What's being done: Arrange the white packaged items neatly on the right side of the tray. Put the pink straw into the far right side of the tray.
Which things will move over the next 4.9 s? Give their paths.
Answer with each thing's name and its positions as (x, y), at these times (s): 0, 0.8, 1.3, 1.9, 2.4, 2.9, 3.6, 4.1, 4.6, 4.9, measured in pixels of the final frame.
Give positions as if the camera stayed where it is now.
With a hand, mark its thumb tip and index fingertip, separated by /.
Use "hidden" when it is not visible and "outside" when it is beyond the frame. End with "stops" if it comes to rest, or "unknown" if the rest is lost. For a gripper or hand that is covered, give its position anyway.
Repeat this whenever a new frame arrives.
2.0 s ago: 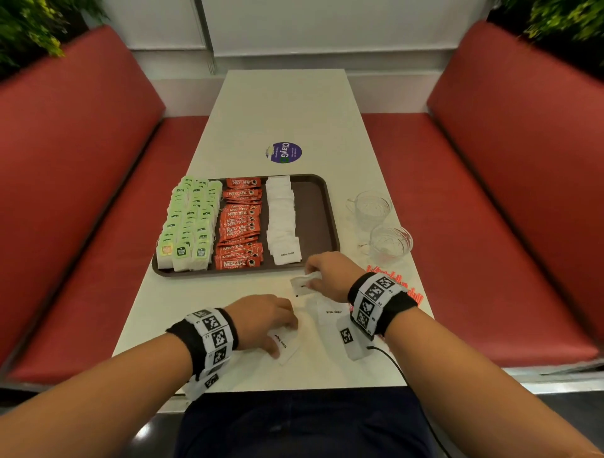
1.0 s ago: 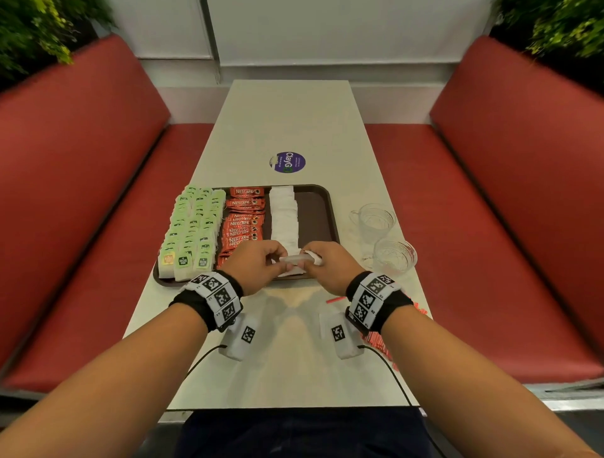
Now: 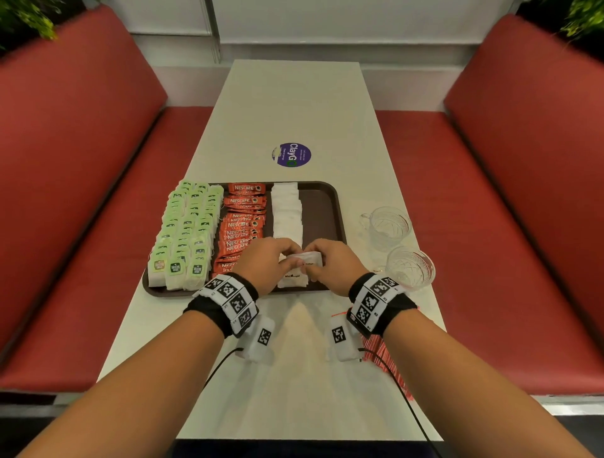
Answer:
white sugar packet: (308, 258) (287, 273) (290, 274) (288, 282) (288, 282) hidden hidden hidden hidden hidden
white sugar packet: hidden hidden hidden (346, 339) (327, 312) (286, 272) hidden hidden hidden hidden
left hand: (301, 257)/(301, 255) (290, 278)/(268, 271) (290, 278)/(269, 253) (349, 360)/(335, 328) (323, 314)/(317, 312) (281, 275)/(276, 271) (308, 264)/(275, 239) (312, 241)/(272, 208) (308, 221)/(273, 192) (305, 216)/(278, 192)
right hand: (303, 266)/(305, 259) (294, 265)/(310, 279) (311, 265)/(312, 264) (351, 351)/(349, 320) (335, 325)/(341, 313) (342, 279)/(352, 268) (338, 284)/(347, 274) stops

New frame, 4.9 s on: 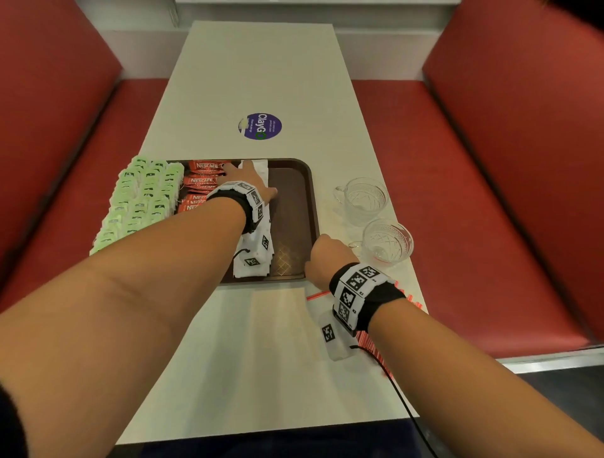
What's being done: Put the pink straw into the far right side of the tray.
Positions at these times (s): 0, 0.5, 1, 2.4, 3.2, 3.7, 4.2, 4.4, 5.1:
bunch of pink straws: (413, 385) (413, 385) (456, 389) (306, 359) (305, 306) (289, 302) (275, 260) (287, 245) (269, 262)
bunch of pink straws: (372, 346) (372, 346) (388, 348) (293, 319) stops
left hand: (275, 192)/(244, 166) (328, 252)/(313, 244) (404, 326)/(354, 285) (301, 307)/(293, 296) (302, 260)/(295, 246) (297, 264)/(298, 238) (257, 162)/(282, 195) (281, 175)/(266, 219) (295, 265)/(269, 254)
right hand: (310, 263)/(319, 253) (370, 286)/(347, 282) (407, 341)/(399, 286) (323, 312)/(312, 298) (302, 233)/(303, 250) (298, 233)/(314, 258) (302, 197)/(307, 222) (312, 175)/(311, 199) (286, 213)/(302, 238)

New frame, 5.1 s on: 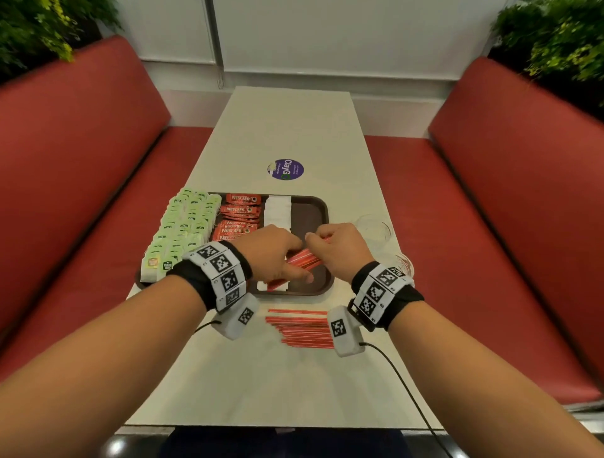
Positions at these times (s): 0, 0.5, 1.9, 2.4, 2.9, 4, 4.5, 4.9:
bunch of pink straws: (298, 263) (296, 225) (315, 228) stops
bunch of pink straws: (302, 329) (302, 329) (302, 329) (317, 332) (310, 334) (307, 329) (302, 294) (307, 282)
left hand: (313, 277)/(292, 267) (304, 228)/(286, 230) (325, 241)/(312, 233) (304, 352)/(289, 318) (303, 336)/(294, 330) (296, 327)/(296, 323) (284, 296)/(279, 291) (292, 283)/(303, 270)
right hand: (309, 235)/(320, 256) (328, 269)/(330, 267) (328, 283)/(336, 281) (342, 355)/(328, 298) (314, 341)/(324, 336) (322, 332)/(316, 327) (320, 279)/(319, 290) (306, 260)/(318, 255)

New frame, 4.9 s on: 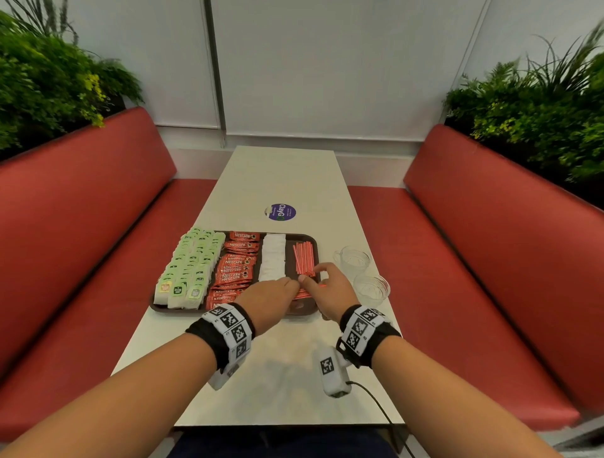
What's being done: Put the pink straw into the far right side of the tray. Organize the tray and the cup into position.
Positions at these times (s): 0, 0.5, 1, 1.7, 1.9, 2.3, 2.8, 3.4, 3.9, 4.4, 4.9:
bunch of pink straws: (301, 293) (286, 284) (295, 306) (308, 292) (309, 294) (309, 292) (308, 242) stops
brown tray of sachets: (237, 271) (237, 271) (237, 271) (237, 271) (237, 271) (237, 271) (237, 271) (243, 265) (250, 242) stops
left hand: (289, 295)/(297, 285) (276, 248)/(282, 258) (303, 310)/(288, 309) (311, 292)/(299, 290) (314, 287)/(302, 285) (303, 308)/(295, 292) (256, 280)/(248, 245) (187, 310)/(167, 273) (202, 279)/(183, 251) (262, 250)/(245, 213) (353, 269)/(362, 240)
right hand: (300, 276)/(310, 273) (305, 267)/(314, 288) (298, 283)/(307, 296) (323, 304)/(324, 298) (322, 301)/(324, 299) (321, 300)/(322, 298) (302, 302)/(317, 283) (295, 308)/(316, 272) (292, 272)/(309, 262) (312, 243)/(318, 239) (366, 299)/(366, 265)

